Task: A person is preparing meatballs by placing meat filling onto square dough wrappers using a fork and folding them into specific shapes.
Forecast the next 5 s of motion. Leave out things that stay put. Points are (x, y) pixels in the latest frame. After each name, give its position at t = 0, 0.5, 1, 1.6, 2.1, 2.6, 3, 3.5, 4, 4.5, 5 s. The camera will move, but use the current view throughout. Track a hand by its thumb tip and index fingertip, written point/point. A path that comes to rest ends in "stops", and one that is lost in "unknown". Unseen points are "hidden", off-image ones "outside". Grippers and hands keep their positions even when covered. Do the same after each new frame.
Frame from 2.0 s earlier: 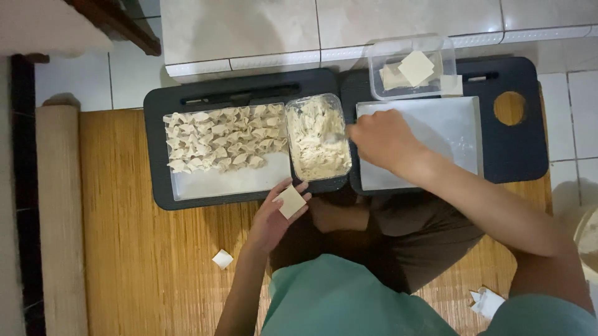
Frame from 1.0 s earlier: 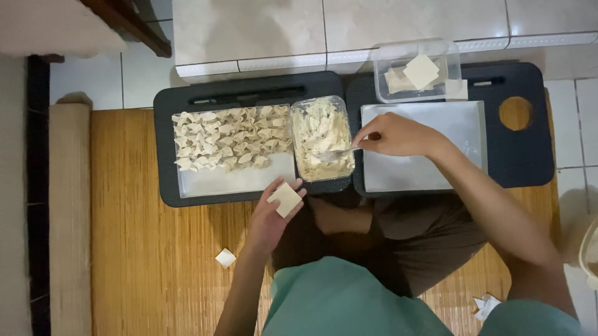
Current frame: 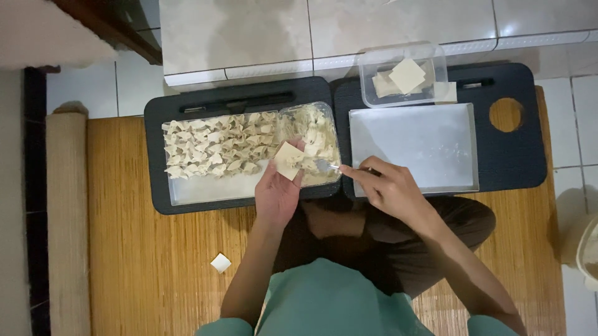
metal fork with dark handle: (338, 169) (340, 165) (336, 173) (343, 177) (359, 161) (339, 169) (355, 159) (338, 156) (332, 138) (324, 146) (334, 144)
square dough wrapper: (289, 161) (287, 159) (294, 157) (288, 155) (302, 154) (293, 148) (283, 143) (255, 162) (261, 169) (261, 169) (272, 165)
left hand: (270, 158)/(281, 141) (271, 159)/(277, 137) (278, 158)/(284, 137) (277, 159)/(270, 138) (296, 163)/(290, 144) (290, 157)/(280, 140) (278, 157)/(270, 143) (251, 174)/(242, 162) (256, 180)/(248, 164) (256, 180)/(249, 164) (266, 179)/(260, 161)
right hand: (359, 174)/(344, 170) (361, 172)/(344, 167) (359, 181)/(343, 177) (367, 183)/(350, 181) (388, 163)/(368, 163) (362, 179)/(345, 171) (374, 172)/(360, 165) (359, 165)/(347, 161) (347, 149)/(347, 154) (337, 150)/(330, 149) (347, 148)/(337, 144)

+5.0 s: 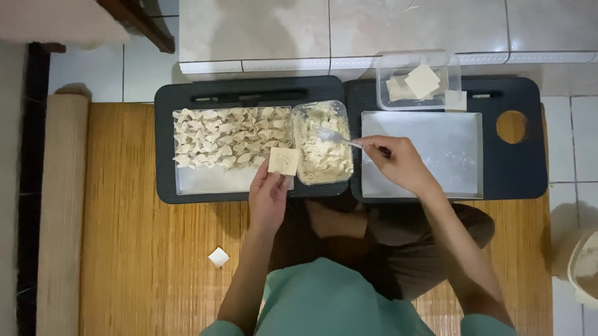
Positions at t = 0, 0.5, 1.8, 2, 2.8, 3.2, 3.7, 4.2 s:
metal fork with dark handle: (351, 143) (348, 167) (395, 214) (387, 225) (361, 155) (347, 131) (337, 131) (350, 137)
square dough wrapper: (283, 161) (303, 156) (314, 153) (312, 164) (258, 154) (270, 159) (280, 157) (287, 156)
left hand: (277, 174)/(271, 156) (293, 168)/(288, 149) (305, 177)/(300, 152) (305, 186)/(299, 160) (255, 167)/(248, 152) (266, 173)/(258, 159) (276, 171)/(270, 155) (283, 170)/(278, 152)
right hand: (365, 148)/(354, 143) (365, 172)/(350, 166) (428, 225)/(404, 223) (416, 235)/(395, 232) (381, 163)/(369, 157) (359, 139)/(353, 136) (348, 137)/(346, 139) (361, 142)/(355, 140)

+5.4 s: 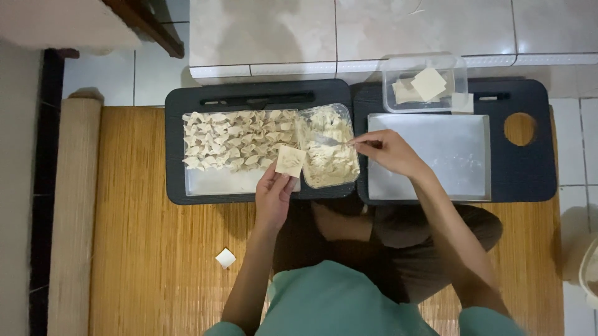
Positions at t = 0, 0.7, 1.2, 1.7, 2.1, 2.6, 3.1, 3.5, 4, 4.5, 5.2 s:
metal fork with dark handle: (348, 144) (354, 171) (361, 167) (359, 166) hidden hidden hidden hidden hidden hidden (386, 174)
square dough wrapper: (291, 161) (308, 147) (295, 142) (325, 153) (349, 158) (358, 176) (352, 171) (353, 175) (361, 174) (377, 188) (384, 201)
left hand: (287, 175)/(282, 157) (302, 163)/(295, 146) (295, 160)/(283, 140) (335, 174)/(303, 143) (353, 183)/(325, 151) (359, 199)/(328, 151) (355, 186)/(318, 147) (357, 185)/(327, 151) (362, 179)/(332, 149) (386, 191)/(376, 176) (387, 201)/(390, 188)
right hand: (359, 147)/(351, 145) (376, 181)/(359, 173) (381, 180)/(366, 172) (357, 178)/(356, 166) (368, 161)/(362, 156) (377, 168)/(370, 159) (373, 167)/(364, 157) (369, 172)/(366, 170) (374, 169)/(371, 167) (384, 192)/(379, 182) (386, 201)/(391, 196)

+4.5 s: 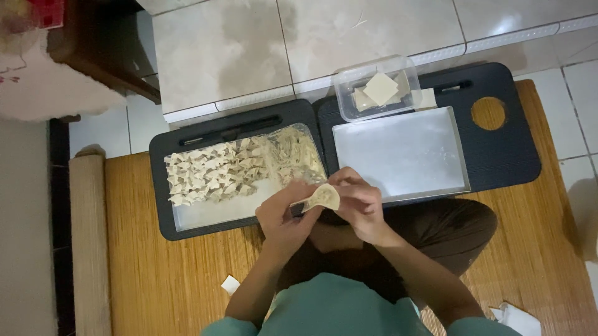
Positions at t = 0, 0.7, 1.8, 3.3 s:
square dough wrapper: (321, 197) (323, 209) (328, 191) (305, 195)
left hand: (329, 198)/(315, 186) (325, 208)/(323, 196) (330, 206)/(322, 190) (303, 196)/(299, 192)
right hand: (332, 199)/(323, 191) (329, 208)/(328, 204) (326, 189)/(326, 185) (308, 191)/(304, 188)

